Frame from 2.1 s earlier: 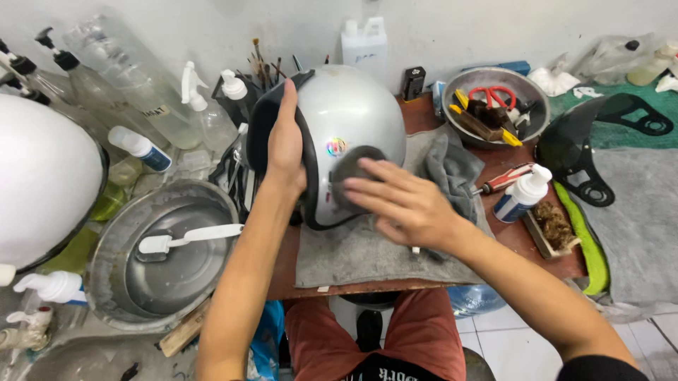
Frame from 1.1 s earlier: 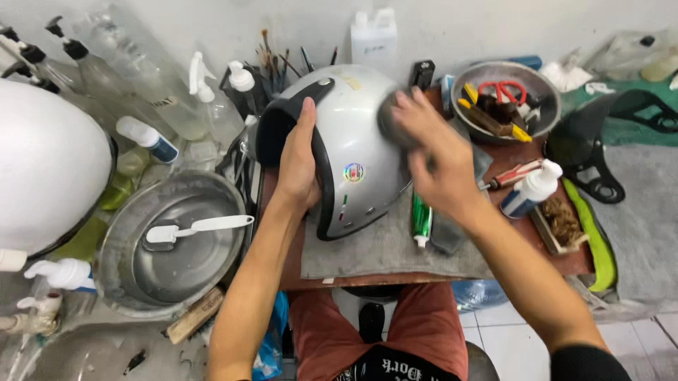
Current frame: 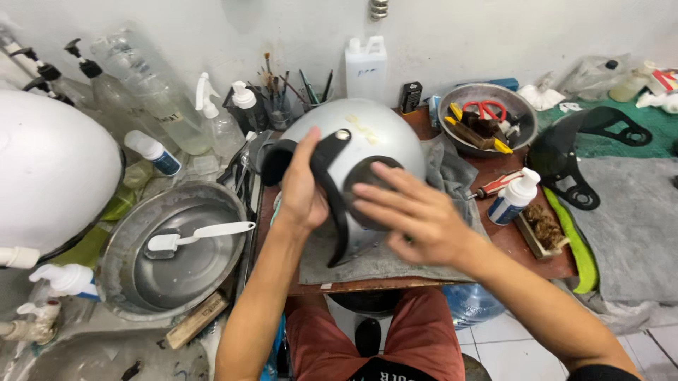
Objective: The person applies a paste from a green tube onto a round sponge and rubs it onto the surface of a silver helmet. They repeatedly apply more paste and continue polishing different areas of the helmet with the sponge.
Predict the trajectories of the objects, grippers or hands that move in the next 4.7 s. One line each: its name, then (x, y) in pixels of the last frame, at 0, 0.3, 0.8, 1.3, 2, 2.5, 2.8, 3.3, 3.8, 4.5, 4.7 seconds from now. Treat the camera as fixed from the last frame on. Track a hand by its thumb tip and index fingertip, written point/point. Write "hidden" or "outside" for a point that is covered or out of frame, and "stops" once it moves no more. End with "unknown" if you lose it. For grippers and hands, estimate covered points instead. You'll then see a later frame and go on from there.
silver helmet: (347, 169) (353, 166) (352, 167) (352, 166) (345, 170) (345, 163) (340, 162) (329, 157) (325, 152) (321, 146) (322, 142)
round dark sponge: (374, 190) (364, 186) (374, 168) (365, 168) (372, 144) (365, 207) (353, 146) (348, 203) (364, 205) (365, 193) (352, 186)
left hand: (316, 129)/(340, 136) (327, 124)/(348, 140) (338, 126)/(364, 141) (338, 125)/(358, 145) (319, 131)/(347, 139) (301, 123)/(330, 135) (304, 128)/(334, 132) (266, 114)/(292, 118) (262, 113)/(287, 115) (300, 119)/(313, 120) (302, 113)/(314, 121)
right hand: (386, 229)/(356, 211) (371, 231)/(342, 212) (386, 195)/(369, 177) (375, 205)/(359, 179) (377, 185)/(353, 159) (375, 244)/(346, 231) (358, 186)/(331, 166) (354, 238)/(332, 224) (368, 235)/(352, 222) (371, 219)/(358, 203) (354, 213)/(337, 196)

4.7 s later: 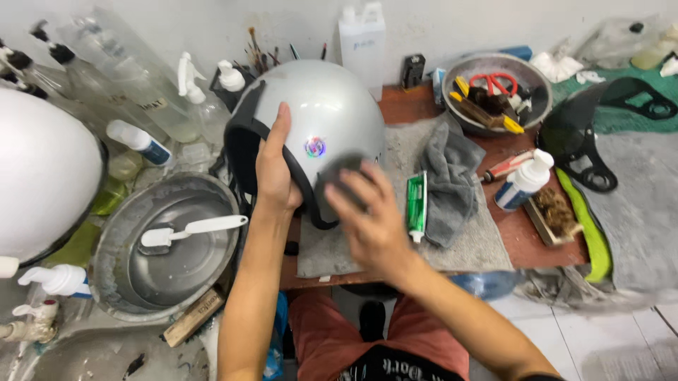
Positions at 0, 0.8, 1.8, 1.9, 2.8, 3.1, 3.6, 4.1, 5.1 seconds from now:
silver helmet: (309, 135) (312, 141) (318, 152) (320, 152) (336, 155) (334, 151) (337, 149) (337, 148) (341, 153)
round dark sponge: (344, 183) (354, 165) (393, 142) (383, 128) (376, 197) (383, 143) (360, 174) (361, 192) (405, 135)
left hand: (284, 104)/(301, 111) (272, 107)/(300, 115) (299, 138)/(322, 128) (309, 141)/(327, 126) (309, 158)/(324, 142) (308, 135)/(334, 131) (293, 125)/(330, 121) (306, 137)/(329, 134) (337, 138)/(362, 138)
right hand: (348, 213)/(328, 195) (366, 206)/(340, 186) (405, 169)/(388, 153) (390, 153)/(372, 138) (374, 231)/(356, 219) (383, 173)/(362, 156) (356, 204)/(338, 188) (365, 226)/(344, 213) (408, 166)/(394, 145)

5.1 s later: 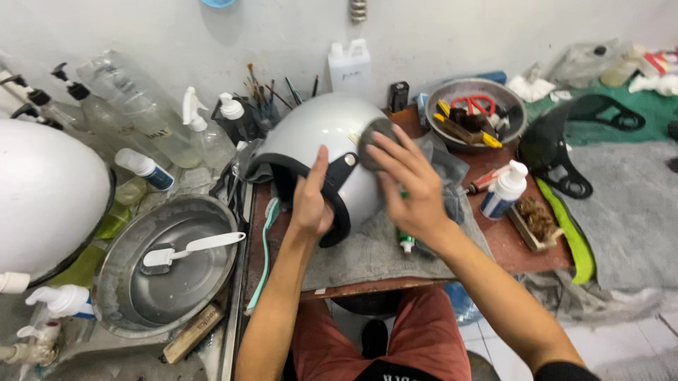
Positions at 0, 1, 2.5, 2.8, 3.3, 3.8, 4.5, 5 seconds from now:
silver helmet: (326, 164) (322, 160) (313, 162) (310, 159) (307, 152) stops
round dark sponge: (378, 144) (350, 197) (355, 165) (358, 153) (341, 178) (337, 177) (339, 166) (396, 159)
left hand: (322, 151)/(345, 151) (292, 146)/(330, 150) (291, 157)/(306, 155) (293, 137)/(320, 137) (279, 137)/(311, 138) (284, 140)/(311, 143) (288, 132)/(319, 135) (293, 134)/(322, 136)
right hand: (383, 171)/(369, 153) (357, 221)/(331, 210) (349, 196)/(334, 177) (354, 183)/(341, 164) (333, 209)/(316, 192) (328, 207)/(311, 190) (337, 193)/(318, 179) (403, 168)/(396, 151)

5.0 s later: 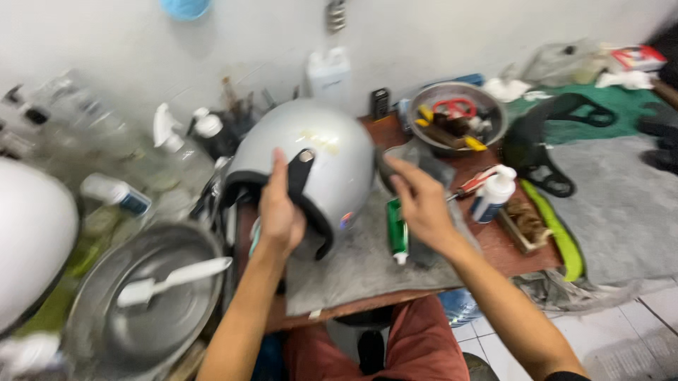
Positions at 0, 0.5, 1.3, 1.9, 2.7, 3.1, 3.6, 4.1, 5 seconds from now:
silver helmet: (301, 173) (315, 155) (300, 160) (296, 165) stops
round dark sponge: (386, 171) (337, 199) (321, 263) (357, 237) stops
green paste tube: (397, 229) (397, 229) (397, 229) (397, 237) (379, 232) (373, 215) (374, 213) (371, 213) (367, 201)
left hand: (278, 155)/(310, 155) (281, 143)/(303, 132) (262, 140)/(294, 142) (258, 138)/(295, 138) (256, 142)/(288, 145) (260, 148)/(286, 149) (263, 150)/(282, 137) (265, 151)/(281, 142) (264, 152)/(285, 156)
right hand: (395, 182)/(386, 165) (364, 220)/(337, 206) (330, 275)/(313, 271) (380, 223)/(374, 211) (387, 235)/(369, 233) (382, 221)/(375, 218) (384, 224)/(362, 215) (384, 222)/(363, 216) (380, 214)/(374, 212)

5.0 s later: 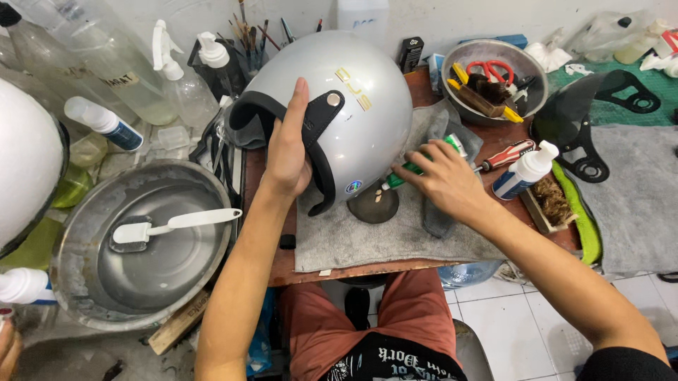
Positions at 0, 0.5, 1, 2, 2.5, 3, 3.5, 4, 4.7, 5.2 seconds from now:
silver helmet: (325, 114) (325, 116) (327, 116) (342, 132) (348, 137) (356, 132) (364, 151) (361, 152) (359, 151) (356, 148)
round dark sponge: (373, 201) (373, 201) (372, 200) (383, 87) (408, 72) (375, 135) (411, 128) (414, 115) (400, 117) (392, 109)
green paste tube: (417, 165) (418, 190) (422, 215) stops
left hand: (295, 92)/(316, 100) (299, 86)/(322, 97) (295, 73)/(325, 85) (357, 104)/(368, 104) (331, 104)/(360, 101) (331, 109)/(371, 110) (346, 110)/(377, 133) (350, 105)/(343, 113) (358, 126)/(331, 164) (375, 83)/(364, 112)
right hand: (408, 180)/(400, 177) (432, 211)/(407, 189) (388, 204)/(388, 184) (381, 132)/(387, 98) (407, 90)/(409, 78) (385, 181)/(376, 172) (420, 166)/(413, 160) (423, 149)/(417, 141) (399, 159)/(390, 139) (392, 154)/(379, 134)

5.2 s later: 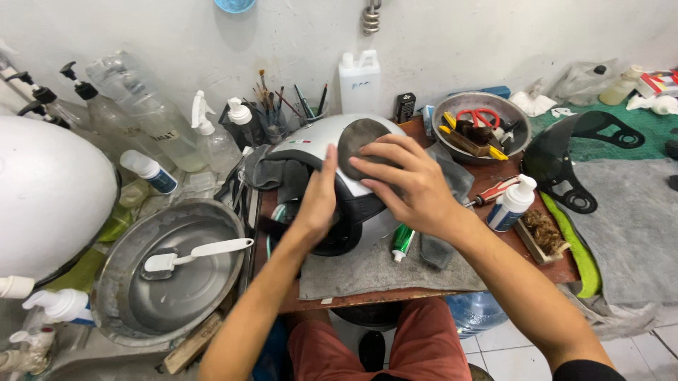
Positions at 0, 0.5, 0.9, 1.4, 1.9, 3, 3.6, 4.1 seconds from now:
silver helmet: (341, 180) (346, 173) (344, 174) (332, 167) (331, 169) (338, 180) (348, 178) (343, 189)
round dark sponge: (364, 148) (371, 172) (363, 176) (387, 187) (384, 177) (362, 172) (341, 198) (362, 181)
left hand: (347, 130)/(351, 153) (326, 139)/(349, 144) (323, 149)/(340, 150) (302, 126)/(305, 135) (301, 137)/(317, 141) (319, 158)/(330, 169) (321, 160)/(349, 170) (327, 169)/(360, 169)
right hand: (365, 181)/(353, 166) (366, 199)/(362, 194) (361, 198)/(355, 195) (393, 211)/(381, 201) (382, 205)/(378, 196) (373, 201)/(365, 201) (342, 235)/(339, 229) (366, 214)/(367, 206)

